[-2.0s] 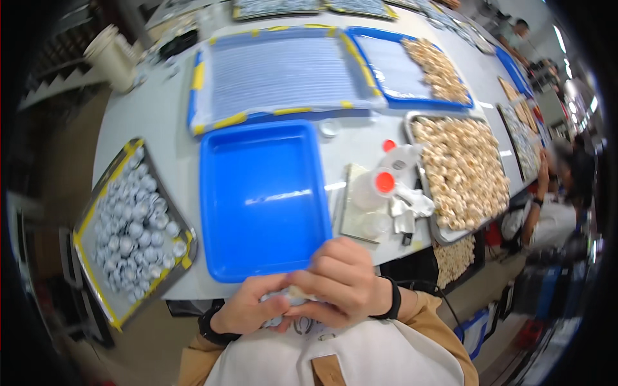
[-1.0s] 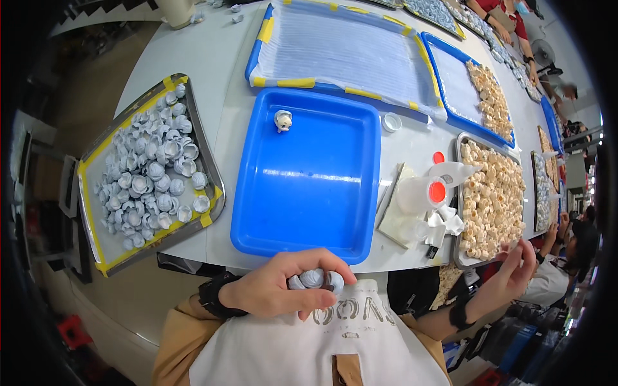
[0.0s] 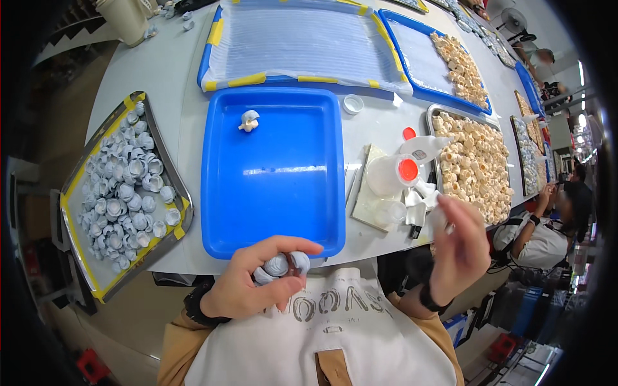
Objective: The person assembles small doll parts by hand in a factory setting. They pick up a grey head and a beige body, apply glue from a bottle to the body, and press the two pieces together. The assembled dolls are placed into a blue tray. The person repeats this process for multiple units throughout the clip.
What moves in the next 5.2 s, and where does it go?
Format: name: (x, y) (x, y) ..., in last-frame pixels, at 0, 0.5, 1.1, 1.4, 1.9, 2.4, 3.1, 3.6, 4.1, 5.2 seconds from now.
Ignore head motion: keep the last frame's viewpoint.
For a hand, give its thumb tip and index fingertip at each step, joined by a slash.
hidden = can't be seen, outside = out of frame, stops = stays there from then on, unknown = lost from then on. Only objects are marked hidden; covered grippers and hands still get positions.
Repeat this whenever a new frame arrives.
handful of grey doll shells: (279, 266) (272, 265) (275, 266) (281, 265) (283, 272) (286, 305) (265, 284) (271, 266) (261, 247) (283, 259)
beige doll piece: (444, 224) (403, 213) (407, 217) (331, 275) (308, 271) (322, 281) (266, 236) (230, 163) stops
left hand: (298, 284)/(315, 254) (287, 274)/(302, 256) (279, 258)/(303, 244) (285, 256)/(310, 244) (292, 260)/(312, 264) (302, 272)/(315, 286) (259, 244)/(295, 233) (258, 245)/(285, 241) (256, 228)/(273, 215) (297, 268)/(310, 243)
right hand: (432, 227)/(447, 202) (405, 221)/(410, 205) (408, 228)/(417, 215) (330, 288)/(343, 267) (310, 285)/(310, 266) (304, 299)/(323, 262) (365, 297)/(385, 215) (474, 229)/(482, 223) (480, 223)/(482, 221) (339, 297)/(338, 266)

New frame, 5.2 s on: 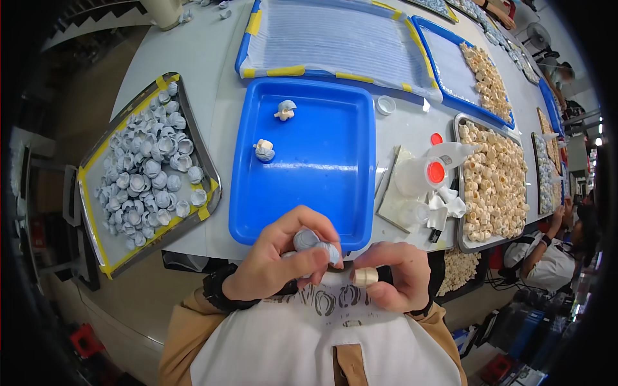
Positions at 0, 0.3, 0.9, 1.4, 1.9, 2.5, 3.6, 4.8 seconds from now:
handful of grey doll shells: (311, 247) (322, 255) (319, 258) (313, 254) (316, 255) (316, 262) (316, 280) (286, 250)
beige doll piece: (364, 277) (341, 282) (393, 277) (426, 214) (426, 219) (366, 267) (344, 262) (309, 127)
left hand: (325, 256)/(338, 234) (328, 246)/(351, 238) (330, 264)/(345, 248) (310, 251)/(335, 237) (320, 267)/(338, 236) (339, 286)/(343, 249) (339, 262)/(346, 218) (287, 234)/(302, 227)
right hand: (360, 291)/(363, 259) (337, 292)/(342, 274) (389, 272)/(399, 255) (427, 221)/(438, 207) (427, 229)/(440, 217) (360, 284)/(378, 256) (339, 286)/(352, 240) (444, 180)/(444, 160)

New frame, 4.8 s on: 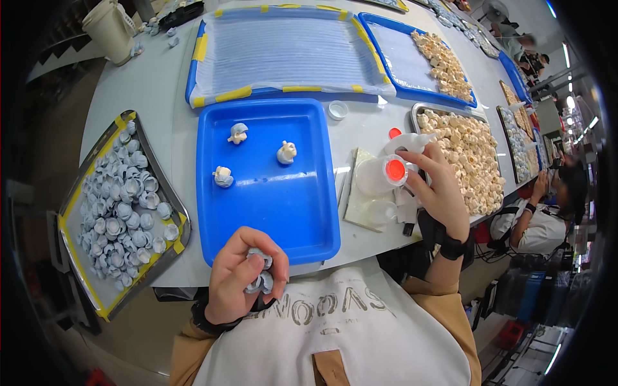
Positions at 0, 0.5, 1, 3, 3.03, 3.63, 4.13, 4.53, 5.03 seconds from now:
handful of grey doll shells: (258, 272) (261, 273) hidden (263, 271) (263, 271) (255, 275) (255, 275) (256, 279) (244, 264)
white nozzle glue bottle: (408, 147) (448, 201) (426, 238) (429, 235) (429, 235) (426, 158) (409, 150) stops
right hand: (408, 174)/(406, 155) (435, 220)/(455, 217) (429, 252)/(420, 240) (435, 247)/(425, 237) (435, 247)/(426, 237) (424, 164)/(447, 129) (418, 166)/(448, 133) (382, 238)/(400, 214) (374, 222)/(393, 204)

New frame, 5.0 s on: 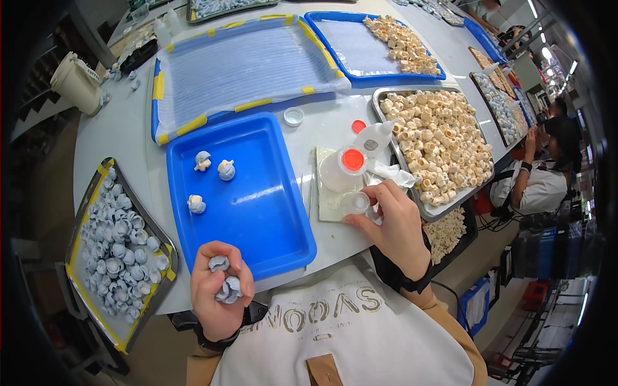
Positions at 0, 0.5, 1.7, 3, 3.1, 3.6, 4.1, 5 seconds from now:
handful of grey doll shells: (225, 281) (235, 290) hidden hidden (259, 300) (255, 298) (258, 301) (265, 287)
beige doll piece: hidden hidden hidden (295, 293) (382, 230) (367, 194) (367, 198) (307, 284)
left hand: (213, 265)/(224, 248) (223, 281)/(245, 263) (258, 295)/(265, 277) (264, 295)/(270, 268) (259, 302)/(267, 274) (261, 308)/(277, 279) (264, 316)/(277, 282) (284, 295)/(290, 262)
right hand: (352, 218)/(367, 197) (449, 182)/(456, 167) (290, 342)/(292, 315) (329, 305)/(325, 291) (403, 241)/(415, 219) (373, 204)/(376, 188) (370, 207)/(376, 191) (310, 289)/(303, 272)

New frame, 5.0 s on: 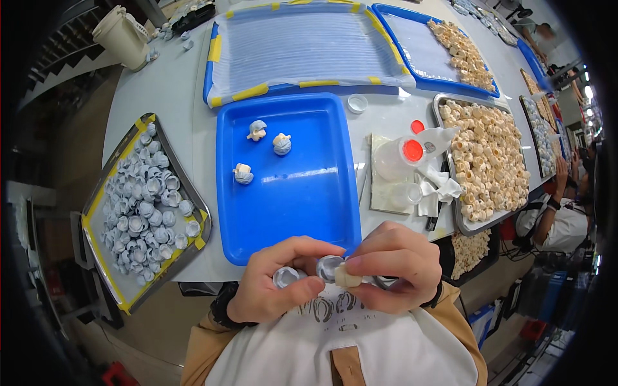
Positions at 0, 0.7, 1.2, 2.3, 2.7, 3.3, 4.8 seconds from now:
handful of grey doll shells: (305, 273) hidden hidden (303, 290) (286, 275) (226, 272) (269, 267)
beige doll piece: (347, 276) (302, 274) (303, 280) (323, 251) (324, 265) (314, 212) (314, 212)
left hand: (324, 284)/(335, 251) (290, 267)/(289, 234) (293, 271)/(293, 259) (306, 260)/(315, 221) (313, 267)/(312, 235) (195, 235)/(216, 237) (256, 285)/(293, 241)
right hand: (351, 282)/(353, 264) (333, 291)/(331, 272) (342, 317)/(338, 301) (314, 273)/(330, 240) (316, 291)/(319, 255) (473, 203)/(491, 180) (424, 204)/(428, 190)

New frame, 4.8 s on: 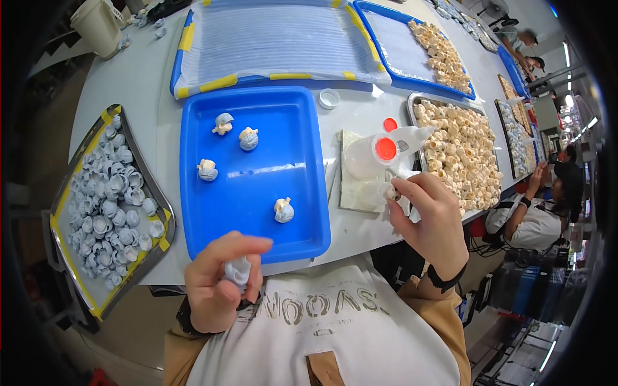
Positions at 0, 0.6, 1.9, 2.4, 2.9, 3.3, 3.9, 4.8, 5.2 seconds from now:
handful of grey doll shells: (238, 272) (283, 272) (241, 278) (247, 267) (264, 281) hidden hidden (261, 279) (254, 269)
beige doll piece: (391, 191) (389, 261) (307, 229) stops
beige doll piece: hidden hidden hidden (469, 186) (378, 302) (393, 267) (410, 215) (394, 195) (389, 196)
left hand: (225, 293)/(261, 243) (286, 283)/(299, 250) (233, 282)/(250, 272) (262, 282)/(262, 261) (284, 300)/(285, 273) (259, 273)/(266, 257) (247, 256)/(251, 222) (264, 287)/(267, 253) (255, 276)/(258, 241)
right hand: (397, 203)/(401, 188) (373, 261)/(382, 236) (391, 237)/(402, 195) (470, 189)/(473, 180) (384, 302)/(391, 272) (313, 317)/(303, 300) (405, 231)/(417, 218) (395, 207)/(401, 191) (392, 207)/(399, 195)

